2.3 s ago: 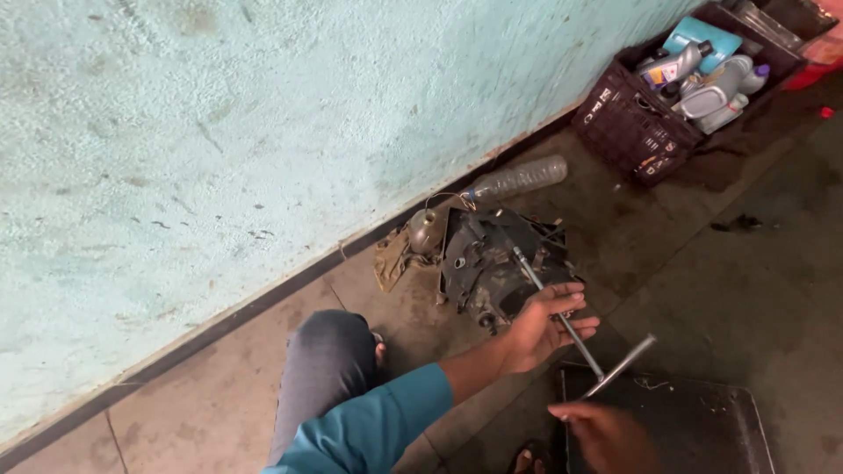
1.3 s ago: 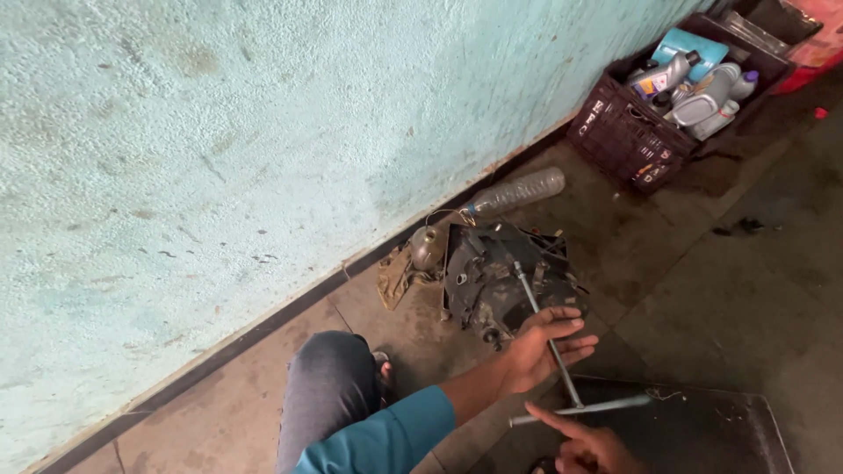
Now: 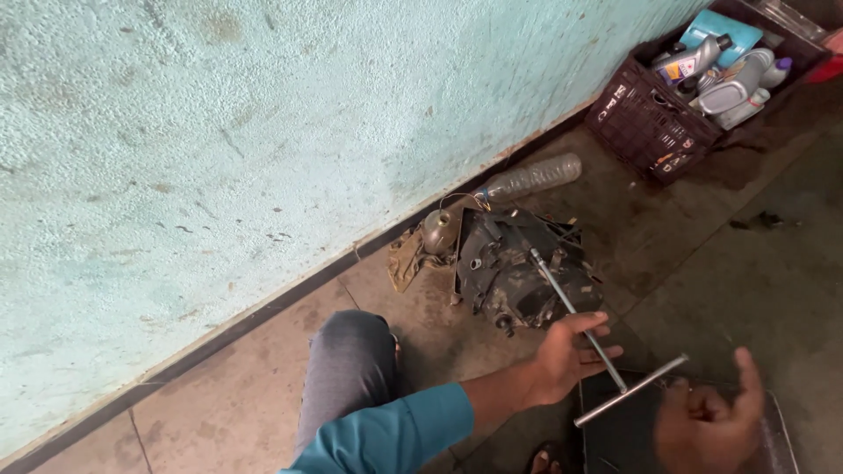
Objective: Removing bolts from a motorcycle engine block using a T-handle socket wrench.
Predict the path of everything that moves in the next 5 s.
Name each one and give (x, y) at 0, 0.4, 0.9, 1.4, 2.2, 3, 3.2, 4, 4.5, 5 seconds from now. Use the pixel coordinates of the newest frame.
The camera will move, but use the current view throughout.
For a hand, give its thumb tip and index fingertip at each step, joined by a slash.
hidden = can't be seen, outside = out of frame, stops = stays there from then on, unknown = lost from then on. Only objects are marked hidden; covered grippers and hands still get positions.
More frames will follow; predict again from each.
metal T-handle socket wrench: (580, 323) (582, 324) (580, 329) (583, 326) (581, 308) (582, 322) (584, 320) (591, 324) (601, 325) (599, 327)
left hand: (600, 314)/(600, 318) (585, 293)/(606, 314) (589, 291)/(623, 322) (577, 282)/(628, 320) (581, 281)/(639, 317) (560, 284)/(629, 302) (563, 285)/(627, 305) (573, 283)/(609, 298) (573, 282)/(610, 322) (584, 284)/(615, 320)
right hand: (668, 380)/(692, 347) (594, 417)/(598, 433) (600, 450)/(580, 427) (611, 442)/(592, 410) (624, 435)/(633, 371) (611, 446)/(607, 409) (589, 427)/(594, 417) (720, 399)/(683, 384) (653, 408)/(646, 418) (665, 411)/(657, 386)

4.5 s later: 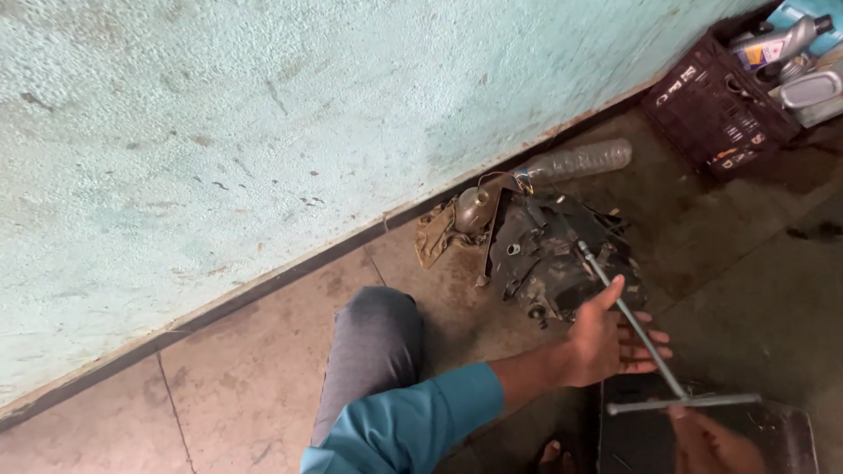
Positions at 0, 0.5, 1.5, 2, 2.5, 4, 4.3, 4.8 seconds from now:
metal T-handle socket wrench: (634, 323) (635, 325) (616, 330) (616, 333) (605, 329) (595, 335) (591, 333) (606, 327)
left hand: (615, 275)/(646, 321) (629, 278)/(653, 319) (608, 282)/(643, 331) (604, 281)/(628, 334) (603, 281)/(638, 339) (606, 296)/(650, 359) (608, 298)/(647, 355) (630, 312)/(635, 347)
right hand: (675, 413)/(665, 421) (693, 418)/(687, 392) (666, 430)/(664, 373) (687, 429)/(685, 409) (660, 434)/(649, 405) (603, 461)/(580, 408) (604, 435)/(583, 435) (656, 395)/(609, 409)

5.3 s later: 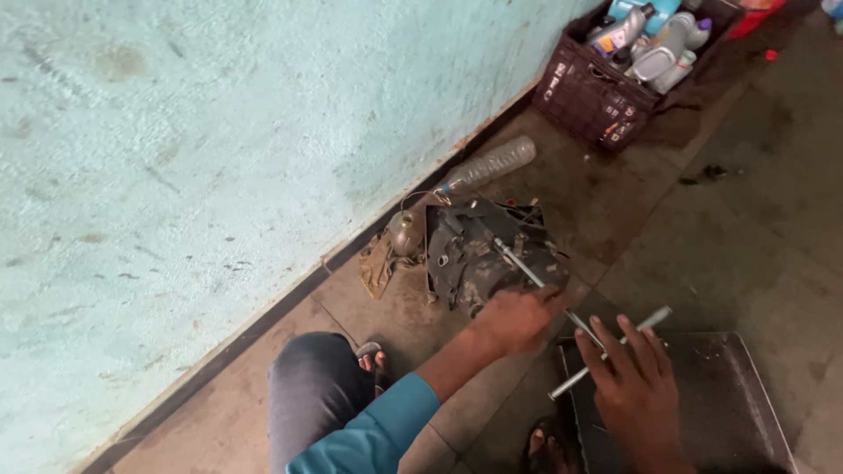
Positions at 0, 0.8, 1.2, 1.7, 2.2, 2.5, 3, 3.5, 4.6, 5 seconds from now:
metal T-handle socket wrench: (556, 299) (545, 300) (554, 299) (549, 299) (545, 296) (546, 301) (543, 304) (545, 300) (539, 300) (534, 296)
left hand: (546, 326)/(567, 278) (537, 314)/(552, 302) (551, 312)/(555, 308) (546, 320)/(550, 316) (556, 316)/(557, 314) (557, 317)/(561, 313) (547, 327)/(555, 317) (554, 326)/(563, 312) (565, 321)/(550, 315) (572, 320)/(557, 310)
right hand: (599, 355)/(585, 326) (583, 385)/(582, 374) (591, 426)/(571, 401) (597, 422)/(567, 357) (592, 409)/(578, 355) (630, 398)/(612, 337) (614, 396)/(601, 344) (606, 388)/(596, 350) (572, 437)/(543, 374) (594, 398)/(580, 337)

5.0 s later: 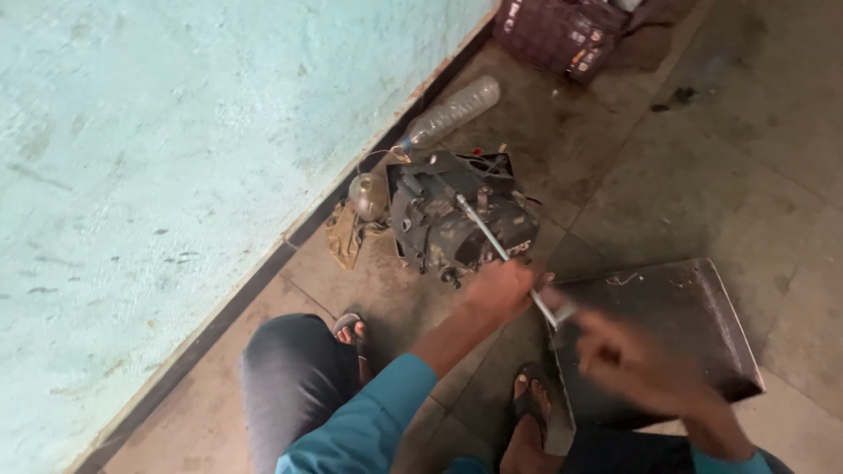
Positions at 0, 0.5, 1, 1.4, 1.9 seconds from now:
metal T-handle socket wrench: (508, 261) (517, 262) (515, 261) (520, 260) (517, 228)
left hand: (549, 281)/(534, 272) (557, 274)/(538, 275) (558, 273)/(538, 274) (566, 278)/(547, 275) (559, 258)/(575, 229)
right hand: (573, 359)/(557, 298) (566, 395)/(534, 332) (560, 409)/(524, 339) (563, 389)/(544, 327) (593, 268)/(590, 248)

